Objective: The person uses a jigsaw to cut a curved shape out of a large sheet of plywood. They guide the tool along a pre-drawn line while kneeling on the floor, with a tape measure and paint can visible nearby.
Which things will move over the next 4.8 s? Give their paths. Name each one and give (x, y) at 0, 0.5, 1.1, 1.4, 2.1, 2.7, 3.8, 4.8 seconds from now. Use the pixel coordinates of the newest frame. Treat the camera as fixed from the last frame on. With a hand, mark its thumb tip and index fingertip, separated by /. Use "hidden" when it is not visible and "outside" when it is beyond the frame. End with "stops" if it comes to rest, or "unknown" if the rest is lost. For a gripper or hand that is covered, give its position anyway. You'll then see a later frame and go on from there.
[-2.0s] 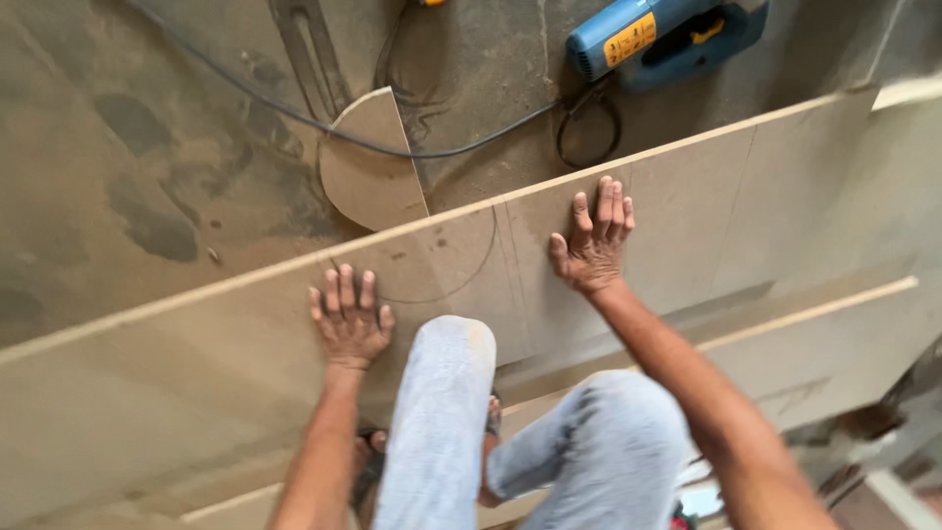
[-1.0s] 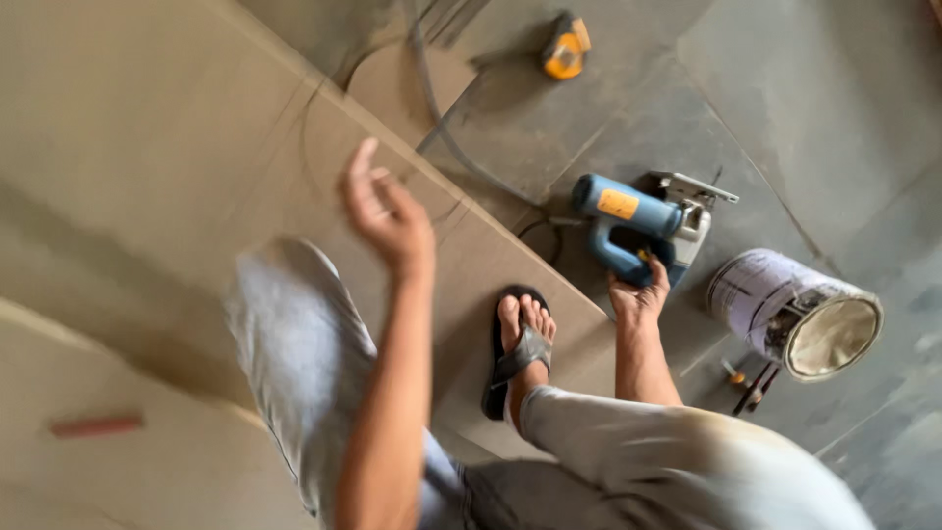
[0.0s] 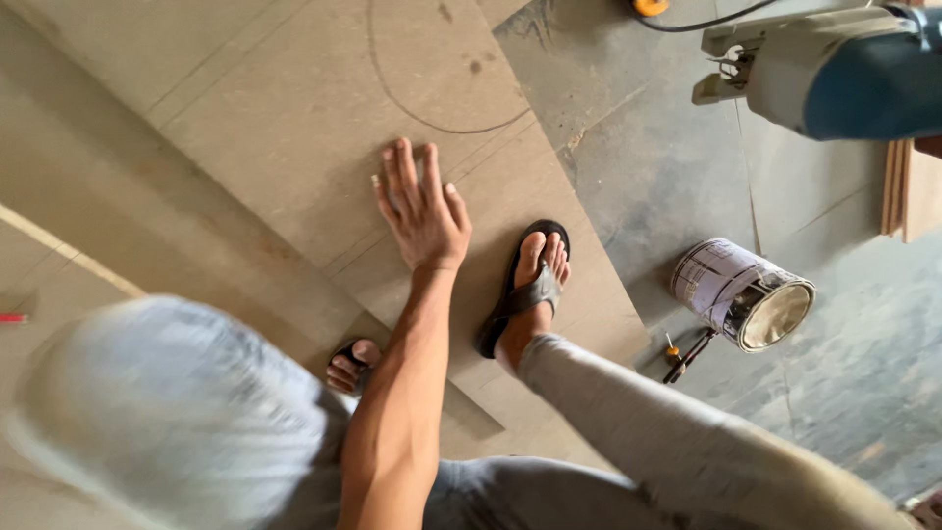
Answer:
blue corded jigsaw: (861, 74) (697, 38) (658, 69) (657, 69) (659, 70) (652, 70) stops
left hand: (444, 181)/(424, 141) (454, 176)/(434, 136) (555, 136)/(517, 72) stops
right hand: (816, 200)/(831, 170) (734, 80)/(715, 53) (693, 100)/(679, 74) (689, 97)/(681, 74) (708, 95)/(683, 76) (696, 98)/(671, 76) stops

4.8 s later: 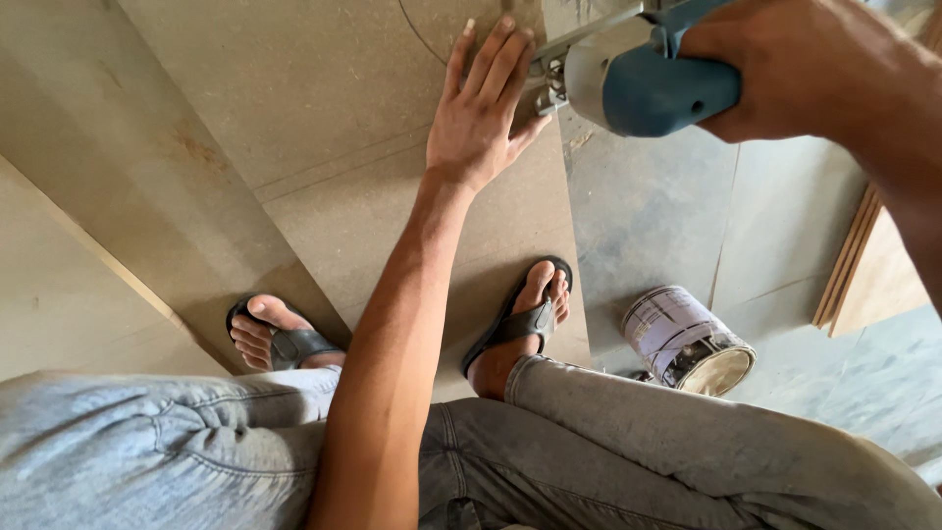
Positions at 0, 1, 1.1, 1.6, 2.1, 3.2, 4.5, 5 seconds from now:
blue corded jigsaw: (670, 68) (671, 67) (671, 68) (677, 67) (671, 67) (699, 32) (660, 49) (667, 41)
left hand: (546, 117)/(529, 37) (544, 116)/(525, 37) (544, 117)/(525, 38) (545, 113)/(527, 36) (541, 112)/(526, 35) (548, 85)/(534, 26) (530, 96)/(512, 36) (532, 90)/(515, 31)
right hand: (715, 115)/(699, 75) (714, 118)/(700, 74) (717, 119)/(701, 75) (718, 124)/(704, 76) (717, 124)/(704, 78) (671, 91)/(664, 60) (666, 103)/(649, 70) (658, 99)/(643, 64)

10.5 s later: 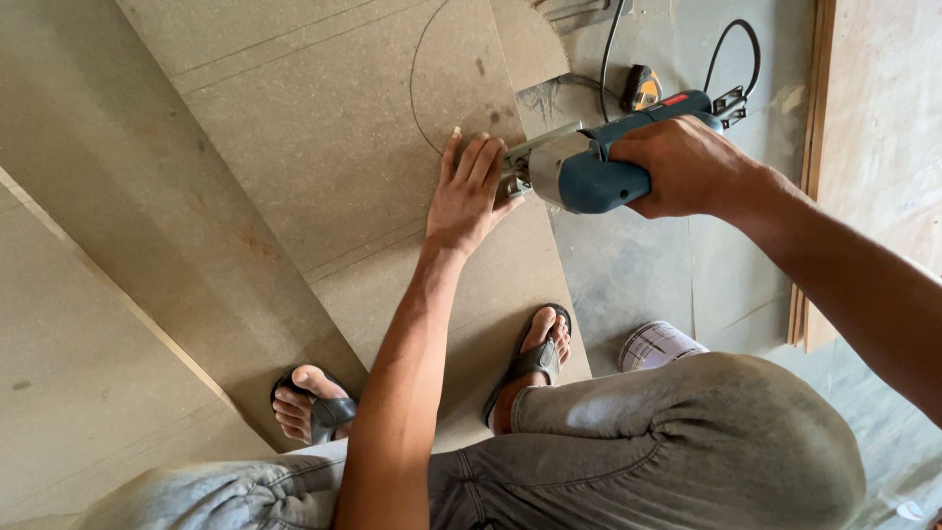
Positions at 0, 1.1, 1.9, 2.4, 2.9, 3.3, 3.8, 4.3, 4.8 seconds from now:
right hand: (634, 197)/(624, 174) (629, 198)/(623, 176) (624, 198)/(619, 177) (620, 201)/(617, 178) (616, 202)/(615, 180) (626, 196)/(614, 172) (694, 194)/(701, 163) (508, 216)/(503, 191) (507, 217)/(507, 171)

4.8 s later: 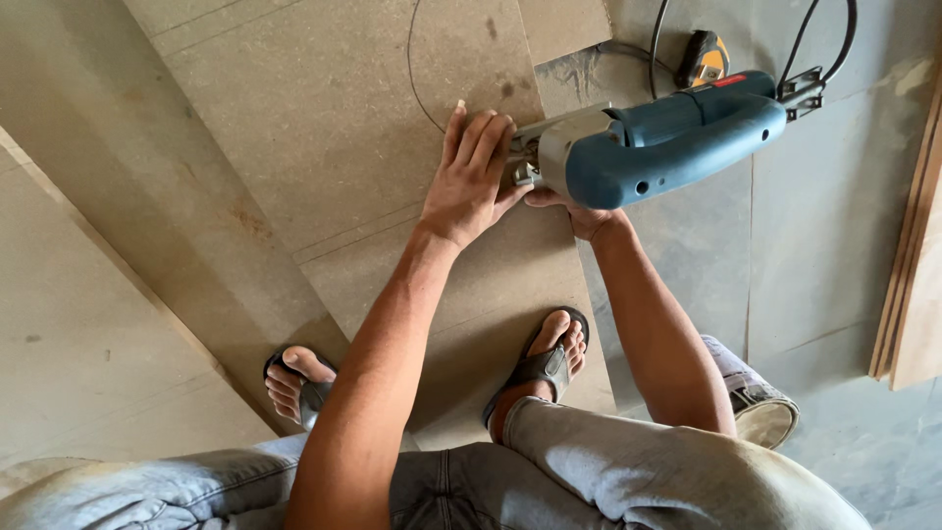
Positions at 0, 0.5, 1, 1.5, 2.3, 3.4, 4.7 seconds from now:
blue corded jigsaw: (653, 143) (655, 142) (654, 140) (656, 137) (662, 144) (633, 140) (616, 162)
right hand: (530, 202)/(537, 150) (531, 201)/(539, 150) (529, 200)/(536, 153) (532, 197)/(541, 147) (569, 236)/(574, 209) (644, 201)/(649, 168) (636, 216)/(640, 183)

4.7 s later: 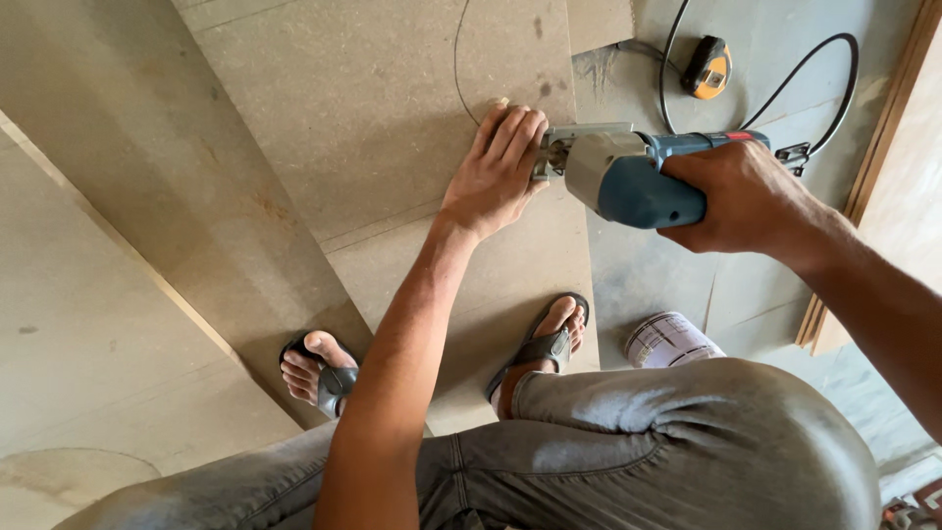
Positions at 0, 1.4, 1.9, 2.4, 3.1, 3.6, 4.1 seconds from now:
left hand: (546, 183)/(542, 119) (539, 181)/(469, 103) stops

